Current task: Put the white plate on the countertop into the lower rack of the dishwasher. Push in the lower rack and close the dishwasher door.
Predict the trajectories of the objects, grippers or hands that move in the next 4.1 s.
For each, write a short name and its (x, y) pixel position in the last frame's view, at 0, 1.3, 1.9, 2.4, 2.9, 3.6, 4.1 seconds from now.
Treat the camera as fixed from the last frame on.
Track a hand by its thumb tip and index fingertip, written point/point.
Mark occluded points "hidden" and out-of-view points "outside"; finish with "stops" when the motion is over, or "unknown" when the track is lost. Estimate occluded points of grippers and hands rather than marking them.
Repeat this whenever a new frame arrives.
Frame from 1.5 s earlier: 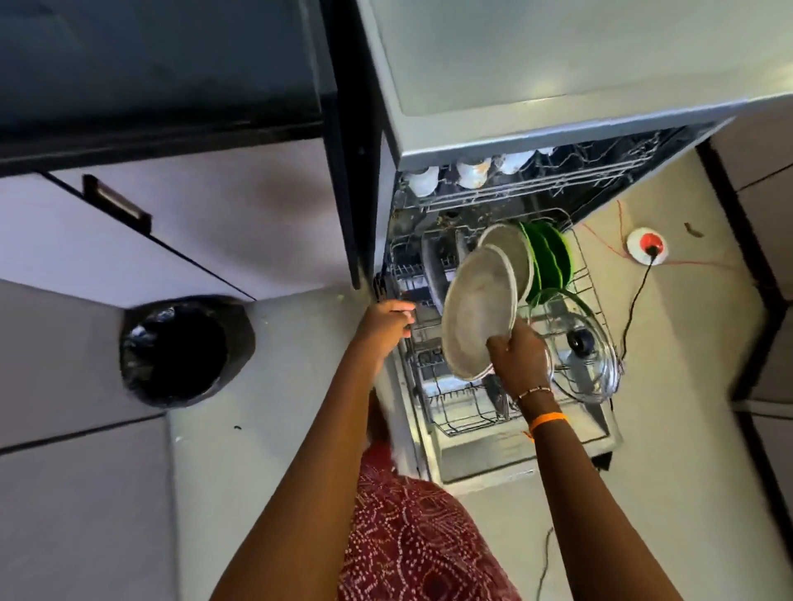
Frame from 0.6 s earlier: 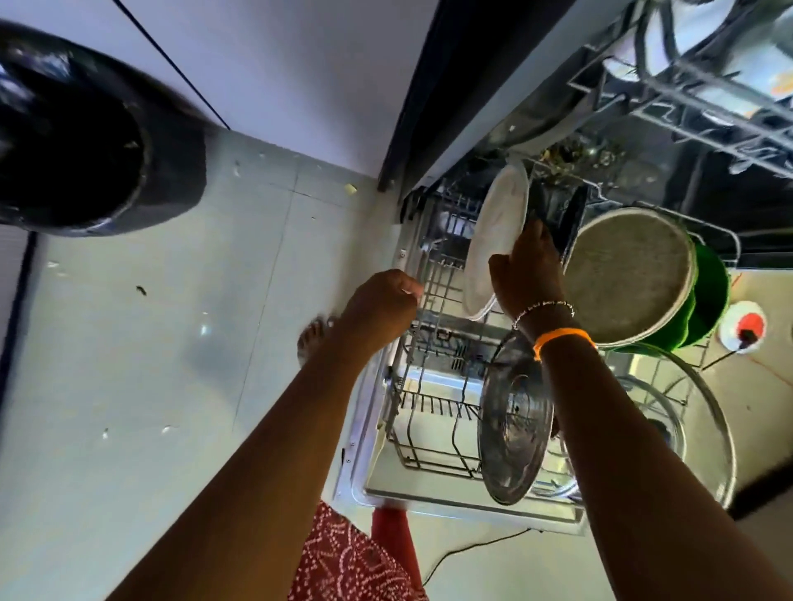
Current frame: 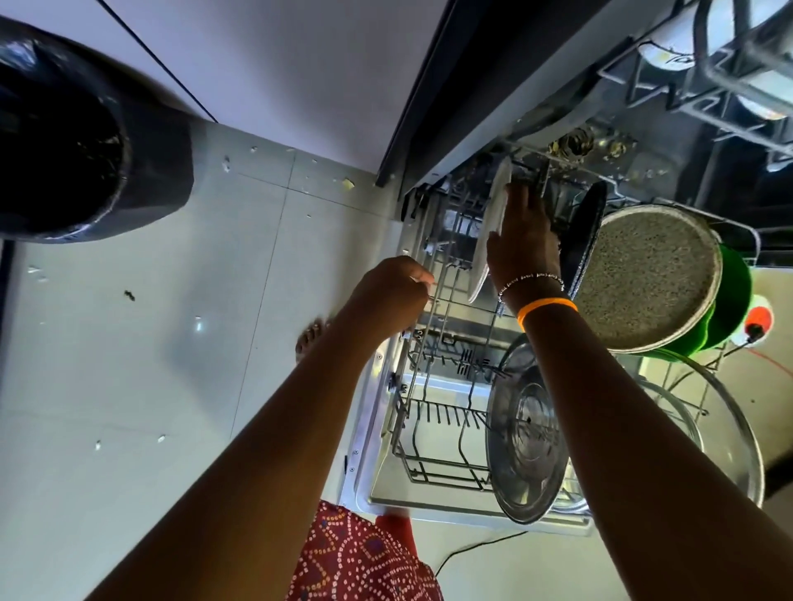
white plate: (491, 228) (454, 245) stops
lower wire dishwasher rack: (551, 353) (551, 353) (548, 358) (560, 320) (574, 262) (607, 179) (620, 149)
left hand: (417, 287)/(432, 281) (468, 535)/(482, 533) (464, 495)/(478, 501) (481, 465)/(484, 465) (494, 396)/(499, 392) (535, 295)/(539, 280) (520, 263)/(517, 253)
right hand: (507, 228)/(509, 184) (538, 573)/(526, 566) (569, 505)/(560, 492) (583, 478)/(569, 466) (583, 421)/(576, 418) (621, 316)/(630, 313) (615, 250)/(618, 268)

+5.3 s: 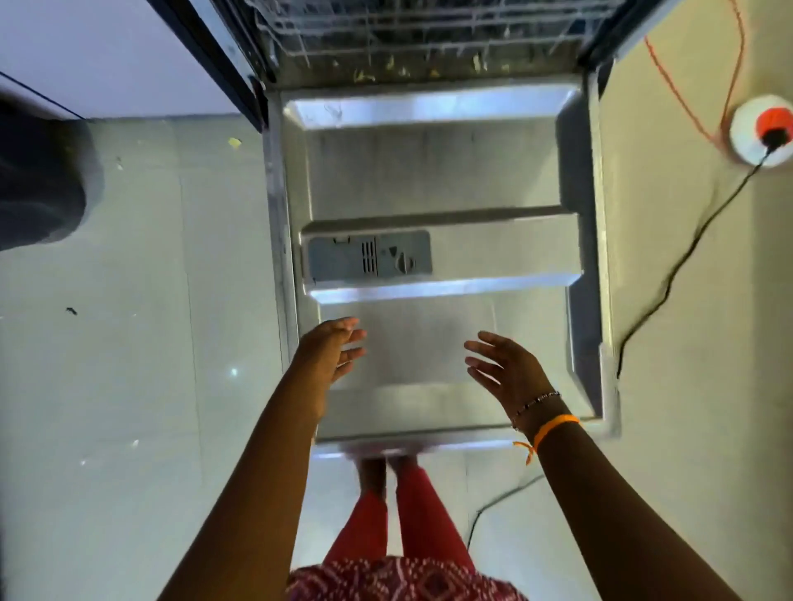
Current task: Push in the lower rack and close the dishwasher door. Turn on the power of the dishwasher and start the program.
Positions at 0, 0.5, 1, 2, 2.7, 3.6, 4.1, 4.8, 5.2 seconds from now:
stainless steel dishwasher door: (440, 266) (445, 288) (451, 312) (563, 149) outside outside outside stops
left hand: (349, 326)/(362, 320) (372, 457)/(377, 443) (344, 456)/(348, 442) unknown
right hand: (493, 342)/(476, 334) (472, 479)/(458, 466) (450, 456)/(449, 453) unknown

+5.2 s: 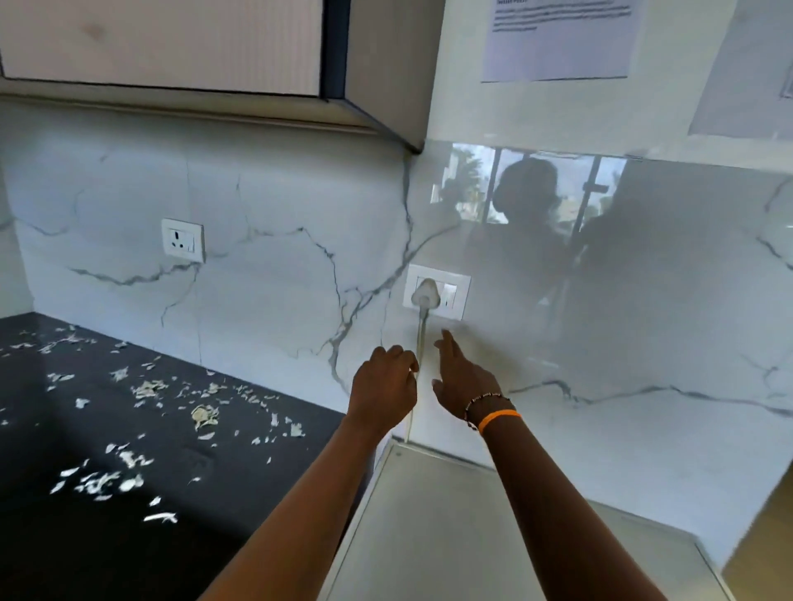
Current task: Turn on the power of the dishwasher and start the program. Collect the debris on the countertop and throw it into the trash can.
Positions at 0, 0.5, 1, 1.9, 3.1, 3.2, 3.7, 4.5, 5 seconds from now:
left hand: (408, 364)/(414, 358) (420, 339)/(424, 333) (398, 426)/(404, 417) outside outside outside outside unknown
right hand: (436, 379)/(440, 332) (455, 360)/(444, 333) (420, 425)/(424, 379) outside outside outside outside outside outside

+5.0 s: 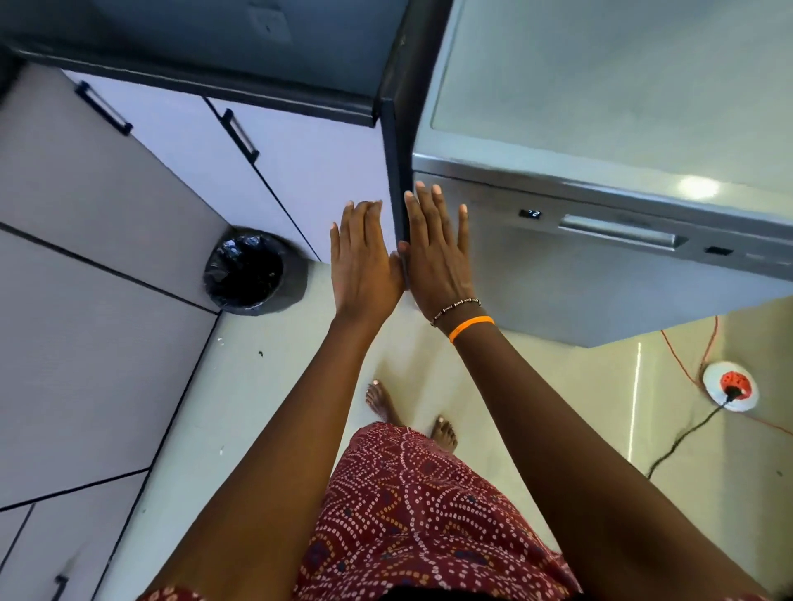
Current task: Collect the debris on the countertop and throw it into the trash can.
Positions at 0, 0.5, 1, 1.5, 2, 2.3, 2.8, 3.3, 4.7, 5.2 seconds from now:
left hand: (390, 245)/(373, 200) (251, 109)/(222, 60) (176, 36)/outside outside outside outside outside outside outside outside
right hand: (408, 240)/(415, 200) (287, 90)/(288, 36) (245, 15)/outside outside outside outside outside outside outside outside

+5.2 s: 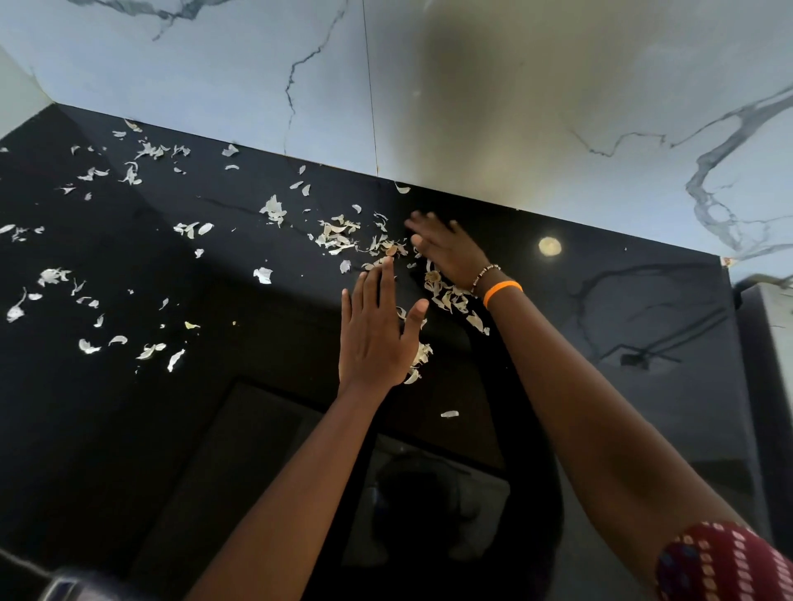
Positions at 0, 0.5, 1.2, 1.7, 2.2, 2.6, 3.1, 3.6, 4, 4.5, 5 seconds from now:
garlic peel debris: (434, 283) (400, 333) (374, 323) (308, 287) (306, 286) (300, 288) (288, 289) (265, 329) (187, 292) (158, 300) (138, 286)
left hand: (422, 300)/(386, 258) (389, 292)/(369, 258) (283, 336)/(263, 298) (288, 348)/(227, 288) (285, 344)/(232, 289) (278, 342)/(237, 291) (271, 334)/(223, 291) (235, 330)/(196, 289) (157, 333)/(118, 308) (62, 385)/outside (9, 393)/outside
right hand: (415, 239)/(408, 227) (400, 307)/(394, 281) (372, 346)/(420, 299) (383, 260)/(425, 232) (356, 216)/(371, 189) (325, 251)/(328, 223) (281, 259)/(286, 234) (278, 372)/(321, 288) (179, 314)/(216, 250) (105, 450)/(90, 389) (69, 396)/(58, 352)

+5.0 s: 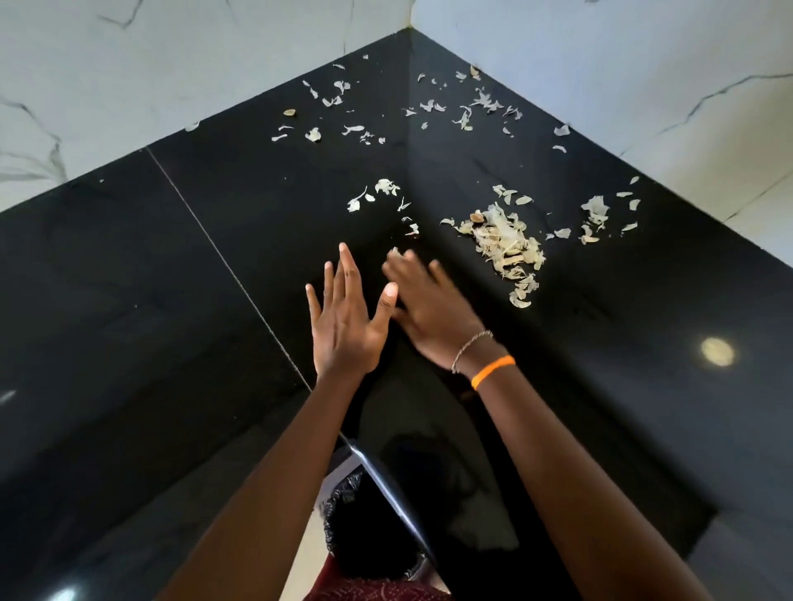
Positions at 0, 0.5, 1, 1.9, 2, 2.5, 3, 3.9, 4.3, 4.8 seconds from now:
garlic peel debris: (503, 242) (493, 239) (495, 228) (495, 228) (495, 228) (495, 228) (457, 211) (477, 224) (493, 223) (506, 218)
left hand: (391, 286)/(339, 246) (331, 268)/(321, 240) (273, 212)/(243, 188) (254, 197)/(223, 184) (247, 195)/(219, 184) (236, 192)/(216, 183) (240, 192)/(218, 185) (277, 206)/(246, 187) (388, 224)/(347, 190) (469, 205)/(436, 158)
right hand: (391, 301)/(390, 258) (386, 264)/(410, 226) (365, 225)/(393, 189) (290, 159)/(311, 128) (277, 148)/(291, 114) (223, 142)/(228, 114) (249, 160)/(258, 121) (305, 247)/(329, 205) (445, 272)/(500, 221) (487, 237)/(564, 209)

